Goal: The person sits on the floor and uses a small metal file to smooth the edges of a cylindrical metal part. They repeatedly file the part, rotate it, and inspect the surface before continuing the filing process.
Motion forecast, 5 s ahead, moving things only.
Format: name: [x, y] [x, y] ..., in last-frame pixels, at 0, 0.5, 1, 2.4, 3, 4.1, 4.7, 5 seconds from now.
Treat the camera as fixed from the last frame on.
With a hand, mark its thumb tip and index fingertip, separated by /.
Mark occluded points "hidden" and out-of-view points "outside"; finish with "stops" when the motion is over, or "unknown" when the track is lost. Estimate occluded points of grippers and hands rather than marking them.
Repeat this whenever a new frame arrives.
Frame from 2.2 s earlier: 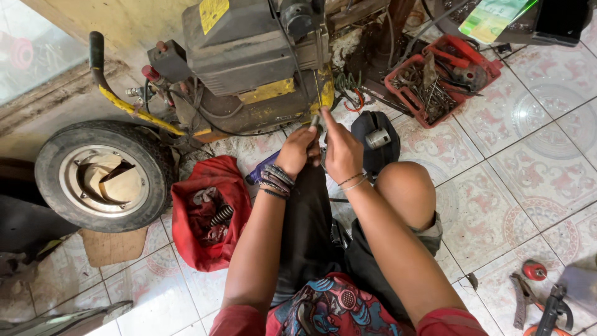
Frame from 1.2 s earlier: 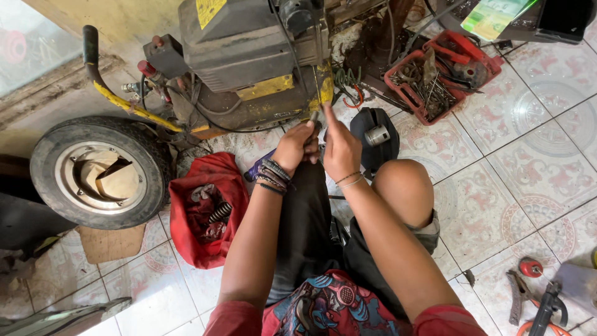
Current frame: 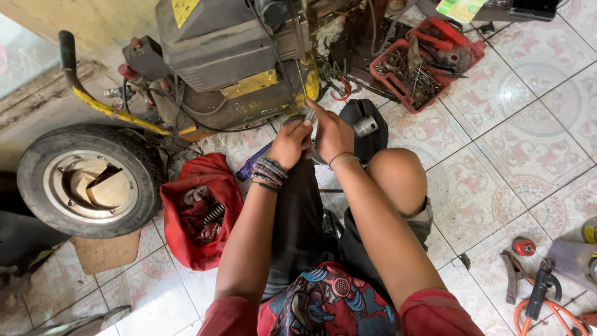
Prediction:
small flat metal file: hidden hidden hidden hidden [308, 113] [314, 111] [315, 102] [314, 109]
left hand: [310, 121]/[311, 142] [307, 121]/[309, 141] [305, 118]/[309, 135] [309, 124]/[312, 138] [302, 122]/[306, 134] [298, 120]/[301, 133] stops
right hand: [322, 120]/[307, 99] [320, 123]/[308, 101] [320, 130]/[309, 107] [314, 130]/[299, 108] [312, 124]/[300, 110] [322, 127]/[316, 107] [324, 122]/[318, 98] [324, 126]/[315, 106]

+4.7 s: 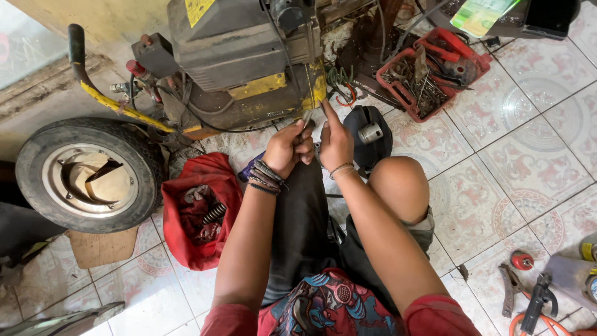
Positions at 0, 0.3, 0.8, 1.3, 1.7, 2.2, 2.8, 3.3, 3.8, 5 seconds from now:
small silver metal cylinder: [307, 119] [308, 120] [324, 127] [322, 121] [314, 123] [312, 122] [317, 128] [316, 129] [324, 128] [311, 129]
small flat metal file: [323, 105] [320, 112] [333, 106] [325, 104] [336, 102] [332, 108] hidden hidden [337, 105] hidden
left hand: [302, 121]/[306, 135] [305, 121]/[306, 135] [319, 129]/[318, 141] [319, 127]/[322, 141] [311, 129]/[316, 145] [308, 129]/[315, 146] [319, 136]/[312, 141] [317, 135]/[313, 144] [317, 134]/[321, 153] [308, 128]/[309, 146]
right hand: [330, 126]/[326, 102] [329, 130]/[322, 110] [342, 120]/[338, 97] [333, 121]/[328, 99] [345, 117]/[340, 100] [339, 121]/[333, 102] [335, 118]/[323, 100] [329, 128]/[316, 111] [346, 119]/[341, 99] [318, 130]/[305, 115]

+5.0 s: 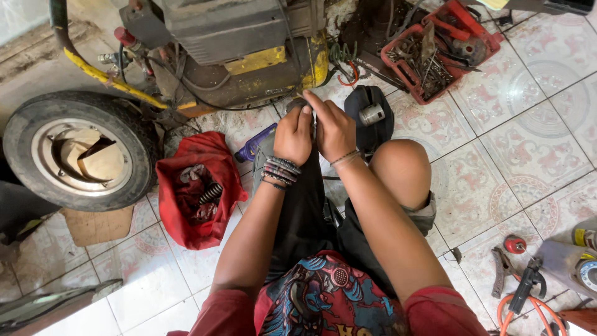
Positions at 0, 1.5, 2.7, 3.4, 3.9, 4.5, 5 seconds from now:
small silver metal cylinder: [309, 107] [306, 98] [304, 100] [299, 100] [293, 99] [291, 98] [287, 101]
left hand: [306, 106]/[307, 125] [300, 102]/[309, 124] [297, 104]/[306, 124] [293, 101]/[302, 118] [287, 99]/[297, 117] [286, 97]/[296, 115] [278, 99]/[284, 118]
right hand: [317, 109]/[303, 92] [315, 108]/[306, 85] [325, 105]/[315, 82] [320, 115]/[310, 86] [320, 117]/[313, 88] [319, 106]/[317, 77] [328, 103]/[324, 79]

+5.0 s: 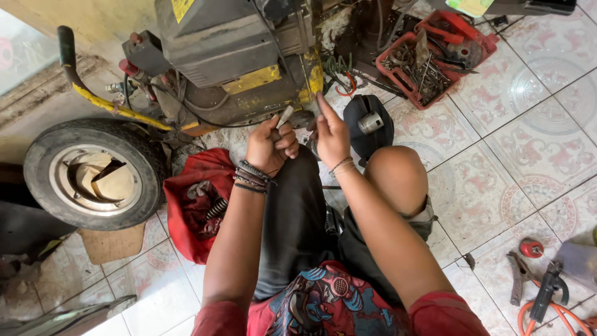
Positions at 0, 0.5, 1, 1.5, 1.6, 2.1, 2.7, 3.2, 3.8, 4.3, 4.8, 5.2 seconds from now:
small silver metal cylinder: [284, 118] [323, 119] [285, 121] [283, 121] [288, 127] [312, 126] [310, 129] [321, 138] [343, 124] [372, 114] [378, 123] [370, 123]
small flat metal file: [317, 102] [324, 94] hidden hidden hidden [332, 93] hidden hidden [392, 110] [402, 103] hidden hidden
left hand: [275, 116]/[281, 134] [320, 125]/[323, 142] [276, 120]/[284, 140] [274, 122]/[280, 141] [279, 124]/[285, 142] [311, 134]/[319, 131] [316, 138]/[310, 134] [326, 144]/[316, 140] [350, 125]/[344, 126] [387, 116]/[377, 123] [392, 122]/[380, 130] [384, 126]/[374, 133]
right hand: [324, 117]/[319, 94] [336, 112]/[329, 90] [334, 114]/[328, 88] [319, 119]/[304, 99] [305, 125]/[285, 108] [340, 108]/[334, 84] [336, 122]/[323, 103] [332, 142]/[316, 124] [409, 130]/[394, 105] [416, 119]/[405, 96] stops

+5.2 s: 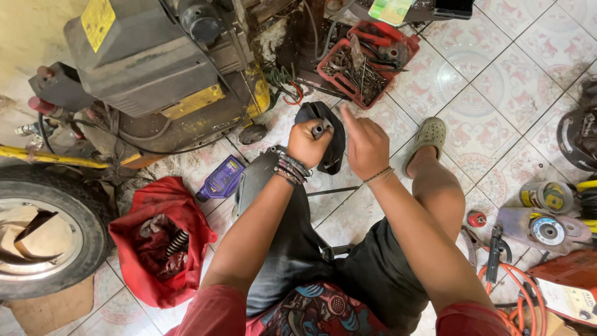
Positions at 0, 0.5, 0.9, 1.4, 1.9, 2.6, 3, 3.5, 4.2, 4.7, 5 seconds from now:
left hand: [330, 132]/[322, 139] [320, 121]/[315, 137] [327, 129]/[319, 140] [323, 130]/[316, 142] [321, 128]/[315, 141] [327, 133]/[318, 143] [329, 136]/[320, 145] [324, 131]/[316, 142] [327, 138]/[320, 146] [327, 129]/[322, 144] [307, 109]/[327, 111]
right hand: [354, 126]/[343, 105] [334, 139]/[321, 122] [354, 122]/[341, 98] [342, 135]/[328, 114] [331, 138]/[314, 127] [356, 121]/[344, 98] [351, 123]/[339, 104] [345, 131]/[331, 113] [346, 135]/[334, 120] [357, 131]/[350, 107] [348, 125]/[346, 104]

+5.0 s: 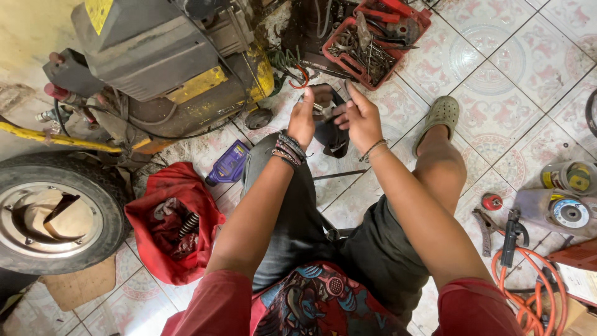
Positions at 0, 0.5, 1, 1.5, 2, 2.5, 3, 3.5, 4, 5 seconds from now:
small silver metal cylinder: [317, 107] [335, 102] [344, 113] [330, 99] [330, 98] [334, 104] [341, 109] [337, 107] [330, 102] [336, 109]
left hand: [307, 86]/[330, 89] [338, 94]/[344, 88] [346, 120]/[340, 121] [329, 105]/[332, 122] [327, 103]/[332, 120] [329, 106]/[326, 124] [342, 117]/[339, 131] [334, 110]/[338, 123] [324, 106]/[329, 119] [330, 112]/[334, 126]
right hand: [351, 104]/[349, 82] [343, 98]/[342, 79] [356, 95]/[349, 78] [363, 103]/[354, 85] [360, 101]/[351, 79] [372, 99]/[364, 79] [352, 97]/[341, 84] [350, 98]/[340, 84] [366, 96]/[360, 77] [356, 104]/[349, 86]

